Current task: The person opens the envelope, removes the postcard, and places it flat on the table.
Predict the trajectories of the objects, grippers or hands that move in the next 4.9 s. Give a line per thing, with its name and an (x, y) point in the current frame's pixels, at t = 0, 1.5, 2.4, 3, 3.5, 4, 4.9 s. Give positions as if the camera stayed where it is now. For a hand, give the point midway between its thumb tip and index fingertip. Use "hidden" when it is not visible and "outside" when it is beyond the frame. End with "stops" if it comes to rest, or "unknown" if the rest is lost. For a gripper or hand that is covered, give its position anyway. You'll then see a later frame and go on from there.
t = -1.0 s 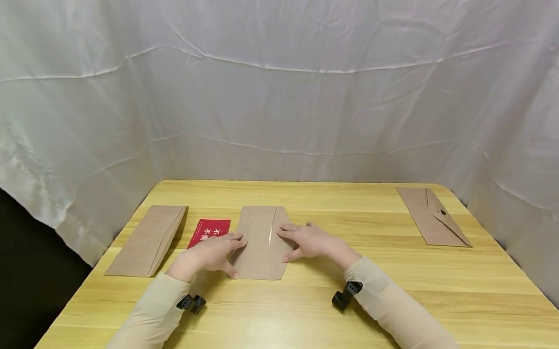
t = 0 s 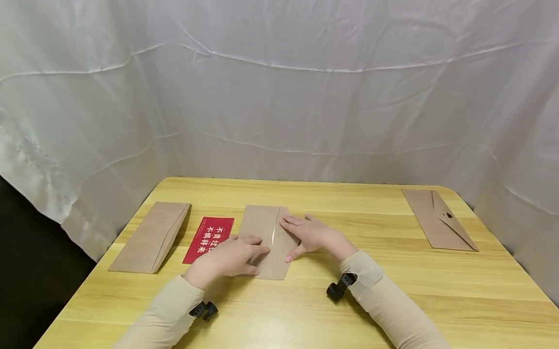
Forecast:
left hand: (266, 261) (279, 271) (276, 277) stops

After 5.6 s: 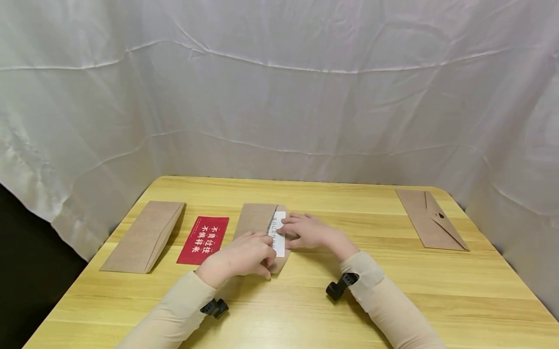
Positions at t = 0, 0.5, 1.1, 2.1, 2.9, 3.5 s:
white postcard with dark text: (275, 233) (279, 235) (280, 234) (277, 236) (279, 235) (290, 235)
right hand: (282, 238) (292, 237) (284, 225) (286, 222) (286, 217) (295, 217)

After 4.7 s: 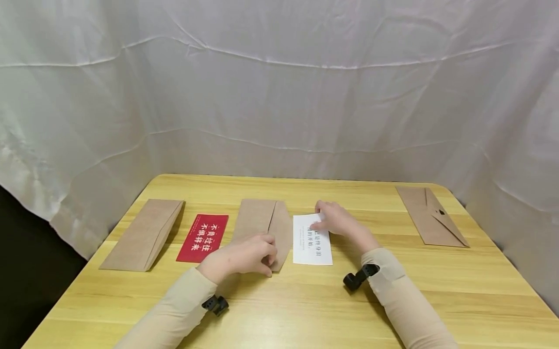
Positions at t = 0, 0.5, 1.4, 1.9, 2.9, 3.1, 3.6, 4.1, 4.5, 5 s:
brown paper envelope with dark seal: (431, 216) (431, 216) (431, 216) (431, 216) (431, 216) (431, 216) (431, 216) (430, 217) (423, 223) (413, 230)
left hand: (272, 272) (271, 271) (274, 271) (276, 269) (293, 250) (301, 254) (323, 255) (346, 253) (366, 251) (390, 252)
right hand: (315, 221) (320, 220) (319, 221) (319, 220) (380, 201) (396, 207) (427, 221) (435, 233) (430, 240) (422, 250)

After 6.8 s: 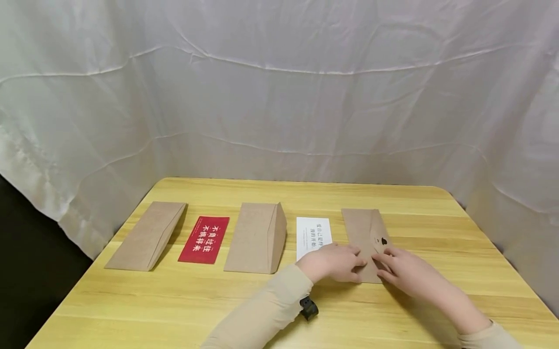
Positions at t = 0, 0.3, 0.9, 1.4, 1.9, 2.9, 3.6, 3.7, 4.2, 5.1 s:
right hand: (376, 265) (376, 255) (379, 251) (390, 242) (404, 243) (400, 249) (400, 249) unknown

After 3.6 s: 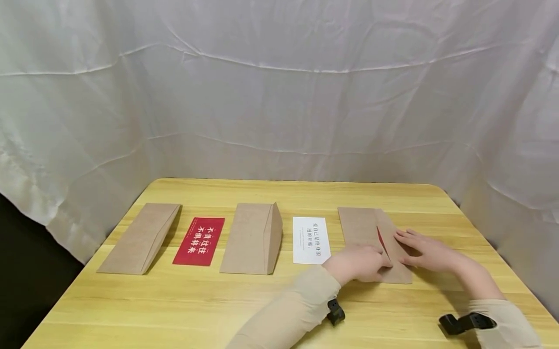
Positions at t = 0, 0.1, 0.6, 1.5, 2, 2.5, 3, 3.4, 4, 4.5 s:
left hand: (390, 273) (395, 273) (400, 278) stops

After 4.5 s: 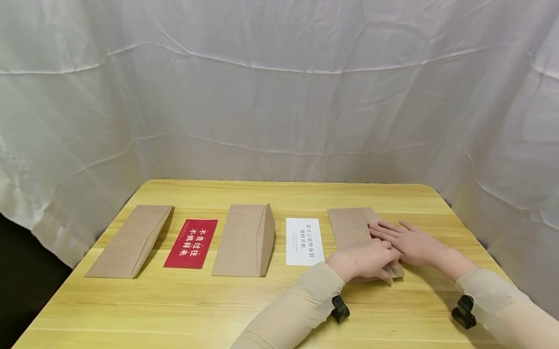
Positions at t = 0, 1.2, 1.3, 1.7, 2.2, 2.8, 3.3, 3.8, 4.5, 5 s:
red postcard with four large characters: (372, 233) (380, 236) (381, 238) (388, 243) (387, 242) (387, 241) (388, 241) (398, 244) (410, 244) (420, 246)
right hand: (377, 241) (384, 233) (385, 233) (392, 237) (385, 230) (382, 223) (384, 222) (396, 224) (408, 225) (422, 227)

